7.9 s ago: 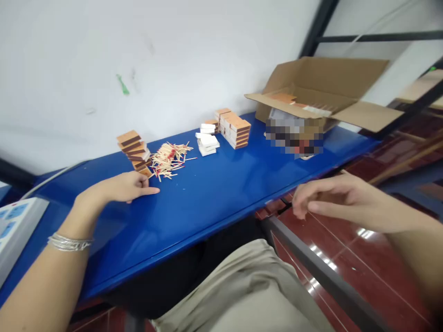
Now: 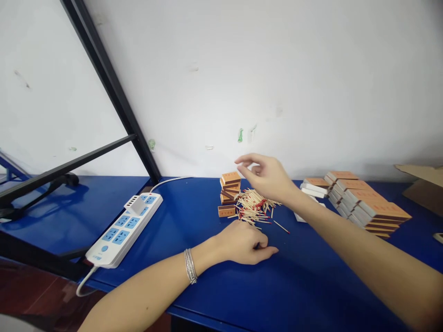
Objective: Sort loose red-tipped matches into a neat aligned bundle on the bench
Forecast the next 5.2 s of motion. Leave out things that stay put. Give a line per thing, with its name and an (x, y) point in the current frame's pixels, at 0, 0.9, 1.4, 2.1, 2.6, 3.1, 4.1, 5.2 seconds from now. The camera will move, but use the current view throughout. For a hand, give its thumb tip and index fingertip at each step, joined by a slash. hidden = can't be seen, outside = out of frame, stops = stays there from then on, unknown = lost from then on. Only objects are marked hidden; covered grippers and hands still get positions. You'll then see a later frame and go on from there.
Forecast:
red-tipped match: hidden hidden hidden hidden (269, 218) (271, 246) stops
red-tipped match: hidden hidden hidden hidden hidden hidden (264, 224) (267, 242)
left hand: (276, 252)/(256, 254) (252, 215)/(248, 217) (242, 208)/(240, 209) (243, 211)/(234, 212) (255, 227)/(257, 227) (253, 222)/(254, 225) (262, 224)/(259, 226) (255, 235)/(254, 238)
right hand: (240, 168)/(236, 165) (283, 220)/(280, 219) (287, 222)/(282, 221) (287, 227)/(283, 225) (281, 220)/(273, 221) (271, 234)/(270, 236) (269, 231)/(268, 230) (277, 240)/(274, 241)

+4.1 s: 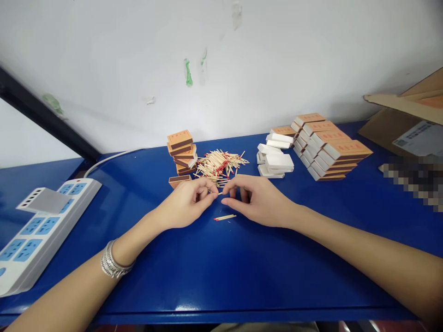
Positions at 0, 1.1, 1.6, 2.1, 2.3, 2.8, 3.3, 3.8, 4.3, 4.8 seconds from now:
red-tipped match: (219, 194) (223, 213) (223, 213) hidden hidden hidden hidden hidden hidden hidden
red-tipped match: hidden (216, 206) (222, 209) (222, 213) hidden hidden hidden hidden hidden hidden
red-tipped match: hidden hidden hidden hidden (200, 185) (209, 179) (226, 184) (222, 210) stops
left hand: (217, 194)/(216, 196) (211, 208)/(210, 211) (206, 193)/(203, 195) (197, 194)/(194, 198) (196, 193)/(195, 197) (211, 181)/(206, 185) (226, 189)/(228, 184) (208, 192)/(205, 192) (222, 193)/(221, 192) (226, 192)/(216, 191)
right hand: (225, 201)/(225, 198) (234, 208)/(232, 209) (230, 208)/(229, 210) (231, 210)/(226, 214) (231, 208)/(225, 211) (227, 197)/(224, 196) (226, 185)/(226, 186) (231, 209)/(225, 213) (223, 196)/(220, 194) (225, 195)/(226, 193)

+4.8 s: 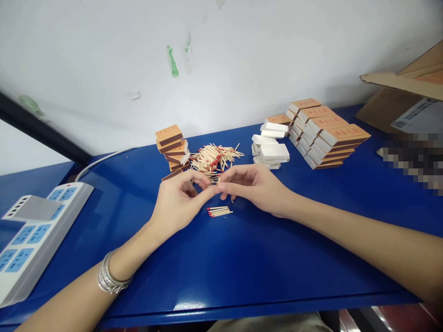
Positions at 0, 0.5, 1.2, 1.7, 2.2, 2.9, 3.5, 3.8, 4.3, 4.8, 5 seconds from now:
red-tipped match: (219, 182) (217, 212) (223, 227) stops
red-tipped match: hidden hidden (211, 187) (218, 205) (218, 205) (218, 205) (218, 205) (218, 205) (218, 205) hidden hidden
red-tipped match: hidden hidden hidden hidden hidden hidden hidden hidden (213, 188) (214, 203) (214, 205)
left hand: (219, 188)/(209, 187) (204, 188)/(206, 188) (203, 189)/(205, 190) (209, 199)/(212, 199) (203, 189)/(207, 187) (203, 190)/(208, 188) (204, 190)/(207, 187) (205, 190)/(208, 187) (203, 190)/(208, 188) (202, 189)/(204, 186) (202, 189)/(204, 188)
right hand: (217, 191)/(218, 189) (222, 211)/(221, 214) (222, 192)/(221, 191) (223, 189)/(222, 188) (220, 187)/(218, 190) (230, 184)/(227, 186) (226, 184)/(224, 187) (225, 190)/(224, 190) (221, 190)/(212, 192) (222, 202)/(217, 204) (221, 205)/(218, 209)

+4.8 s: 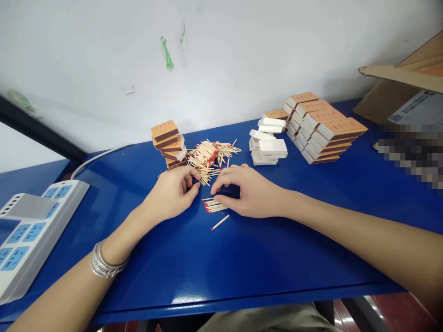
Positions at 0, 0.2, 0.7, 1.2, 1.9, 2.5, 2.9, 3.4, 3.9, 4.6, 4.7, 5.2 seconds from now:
red-tipped match: hidden hidden (212, 192) (214, 195) (213, 202) hidden hidden hidden hidden hidden hidden hidden
red-tipped match: hidden hidden hidden hidden (211, 180) (213, 196) (215, 199) hidden hidden hidden hidden hidden
red-tipped match: hidden hidden hidden hidden hidden hidden (209, 186) (214, 196) (213, 199) hidden hidden hidden
red-tipped match: hidden hidden hidden hidden hidden hidden hidden hidden (208, 187) (206, 180) (207, 180) (216, 198)
left hand: (198, 186)/(201, 182) (199, 185)/(200, 184) (209, 192)/(209, 193) (201, 187)/(200, 186) (208, 182)/(209, 184) (197, 185)/(196, 183) (200, 190)/(202, 191) (209, 194)/(209, 195) (204, 189)/(210, 186) (203, 185)/(209, 179) (203, 185)/(209, 178) (201, 186)/(204, 185)
right hand: (219, 198)/(214, 199) (218, 200)/(215, 205) (219, 193)/(216, 196) (227, 192)/(227, 198) (216, 192)/(215, 192) (222, 196)/(220, 200) (219, 190)/(215, 187) (220, 194)/(220, 200) (214, 185)/(213, 187) (218, 178)/(216, 185) (220, 177)/(218, 184) (229, 194)/(226, 198)

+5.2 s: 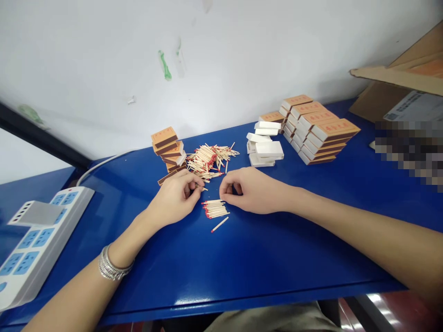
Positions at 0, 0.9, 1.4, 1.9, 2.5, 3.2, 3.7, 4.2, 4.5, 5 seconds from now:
red-tipped match: (204, 189) (212, 192) (214, 200) hidden hidden hidden hidden hidden hidden hidden
red-tipped match: hidden hidden hidden hidden (210, 190) (215, 191) (210, 201) hidden hidden hidden
red-tipped match: hidden hidden hidden hidden hidden (208, 189) (208, 188) (214, 186) (212, 200) hidden
right hand: (228, 196)/(225, 201) (226, 192)/(224, 196) (218, 189)/(217, 190) (226, 192)/(225, 196) (217, 191)/(216, 193) (228, 192)/(228, 196) (219, 198)/(217, 202) (222, 186)/(223, 188) (223, 199)/(224, 201) (220, 190)/(221, 194)

